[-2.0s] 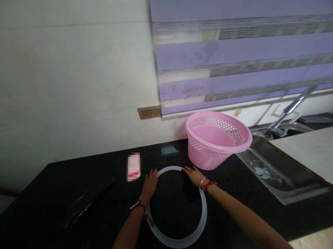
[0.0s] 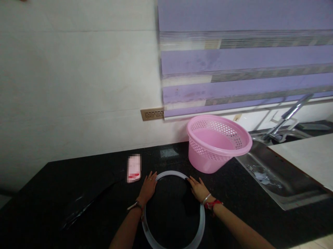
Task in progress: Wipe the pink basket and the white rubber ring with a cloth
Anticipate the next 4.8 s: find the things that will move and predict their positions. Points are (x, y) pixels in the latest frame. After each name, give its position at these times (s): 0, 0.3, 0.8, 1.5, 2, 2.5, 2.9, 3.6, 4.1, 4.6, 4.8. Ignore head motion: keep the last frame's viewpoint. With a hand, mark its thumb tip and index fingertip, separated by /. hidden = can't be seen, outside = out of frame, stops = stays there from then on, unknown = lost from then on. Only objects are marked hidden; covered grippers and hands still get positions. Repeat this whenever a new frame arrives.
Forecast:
black cloth: (191, 194) (180, 183) (170, 181) (190, 198) (192, 207) (185, 185) (178, 179) (192, 192) (196, 206) (192, 192) (186, 184)
left hand: (155, 181)/(158, 175) (156, 180)/(158, 174) (156, 180)/(158, 174) (156, 180)/(158, 175) (154, 182)/(155, 176) (160, 179)/(161, 170) (161, 175)/(161, 169) (160, 176)/(160, 170) (160, 178)/(160, 172) (158, 177)/(159, 172) (158, 177)/(160, 171)
right hand: (194, 187)/(187, 179) (182, 175)/(173, 172) (172, 176)/(162, 175) (196, 194)/(186, 183) (200, 200)/(191, 188) (189, 178)/(177, 172) (182, 173)/(171, 170) (197, 185)/(189, 175) (203, 200)/(196, 189) (195, 186)/(188, 176) (188, 177)/(179, 171)

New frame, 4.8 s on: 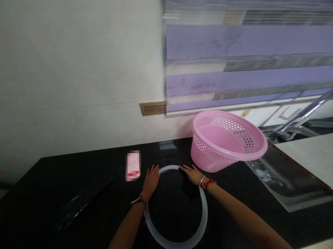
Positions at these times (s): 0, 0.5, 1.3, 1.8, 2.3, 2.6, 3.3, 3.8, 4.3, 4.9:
black cloth: (188, 182) (177, 178) (196, 205) (196, 205) (196, 199) (190, 186) (182, 180) (198, 207) (199, 209) (196, 206)
right hand: (189, 176)/(180, 168) (180, 172)/(169, 168) (201, 201)/(197, 187) (202, 200)/(198, 186) (200, 195)/(196, 181) (190, 180)/(183, 169) (180, 173)/(171, 169) (202, 201)/(196, 190) (203, 200)/(198, 191) (196, 181)/(195, 182)

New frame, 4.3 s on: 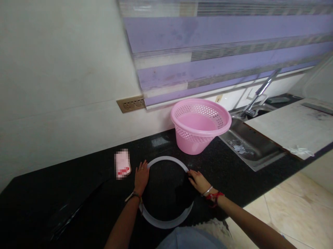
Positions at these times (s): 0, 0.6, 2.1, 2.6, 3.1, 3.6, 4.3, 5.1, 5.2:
white rubber ring: (166, 192) (167, 192) (167, 191) (167, 190) (167, 183) (166, 183) (167, 185) stops
black cloth: (188, 187) (186, 185) (185, 179) (186, 187) (185, 171) (181, 167) (187, 177) (184, 170) (181, 166)
left hand: (149, 168)/(148, 163) (149, 168)/(148, 163) (148, 168)/(147, 163) (148, 168)/(147, 162) (145, 171)/(144, 163) (147, 163)/(150, 154) (146, 168)/(149, 159) stops
right hand: (190, 178)/(186, 173) (184, 164)/(184, 166) (185, 167)/(180, 164) (191, 179)/(187, 175) (186, 162)/(182, 160) (177, 162)/(172, 154) (187, 175)/(182, 165) (185, 166)/(175, 159) (182, 163)/(173, 158)

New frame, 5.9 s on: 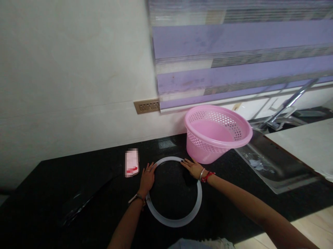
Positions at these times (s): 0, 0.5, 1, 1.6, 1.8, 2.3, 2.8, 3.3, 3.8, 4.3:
white rubber ring: (174, 192) (173, 198) (173, 200) (174, 200) (175, 200) (174, 201) (173, 201) (175, 198) (174, 200) hidden
black cloth: (189, 174) (194, 194) (194, 191) (180, 173) (181, 173) (192, 187) (195, 195) (185, 173) (180, 172) (193, 188)
left hand: (152, 172)/(157, 164) (154, 173)/(157, 164) (158, 176)/(159, 166) stops
right hand: (190, 169)/(181, 163) (193, 190)/(190, 178) (193, 191)/(186, 176) (178, 174)/(168, 166) (180, 174)/(170, 165) (193, 186)/(185, 173) (196, 193)/(188, 178) (186, 175)/(175, 164) (180, 170)/(171, 163) (196, 186)/(190, 175)

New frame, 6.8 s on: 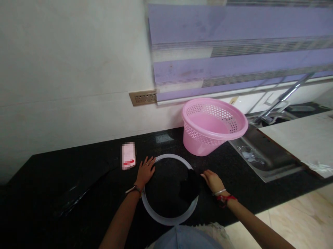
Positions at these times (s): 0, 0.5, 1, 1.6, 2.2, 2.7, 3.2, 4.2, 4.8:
white rubber ring: (170, 190) (169, 187) (169, 185) (171, 181) (171, 177) (169, 172) (170, 172) (168, 169) (168, 170)
black cloth: (191, 185) (189, 183) (188, 185) (188, 182) (187, 175) (185, 177) (182, 180) (184, 165) (182, 174)
left hand: (153, 166)/(156, 158) (153, 166)/(155, 157) (151, 165)/(153, 157) (149, 168)/(149, 160) (147, 171)/(147, 161) (146, 172)/(143, 162) (148, 165)/(146, 155) (147, 163)/(148, 153) (145, 167)/(149, 154)
right hand: (201, 172)/(201, 174) (191, 183)/(188, 170) (192, 186)/(191, 175) (193, 182)/(192, 174) (192, 175)/(190, 166) (195, 182)/(191, 172) (188, 173)/(186, 161) (190, 163)/(184, 154) (188, 175)/(184, 164)

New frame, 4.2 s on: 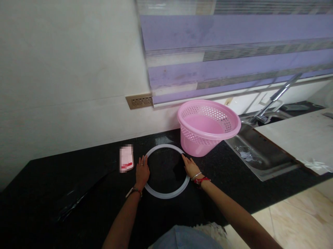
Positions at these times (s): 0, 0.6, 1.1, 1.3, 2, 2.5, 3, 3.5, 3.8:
white rubber ring: (166, 171) (166, 172) (166, 172) (167, 173) (167, 174) (168, 173) (168, 173) (166, 171) (168, 178)
black cloth: (182, 166) (180, 175) (180, 164) (182, 170) (182, 169) (176, 157) (180, 160) (180, 171) (181, 171)
left hand: (145, 165)/(146, 155) (143, 169)/(147, 156) (143, 169)/(147, 156) (144, 169)/(147, 157) (144, 169)/(149, 156) (144, 169)/(149, 156) (144, 168)/(148, 155) (144, 172)/(144, 160) (148, 176)/(144, 164)
right hand: (187, 164)/(182, 154) (186, 176)/(182, 165) (186, 160)/(179, 154) (189, 169)/(183, 162) (186, 170)/(182, 161) (176, 154)/(169, 148) (183, 156)/(178, 152) (186, 173)/(184, 163) (186, 168)/(181, 159)

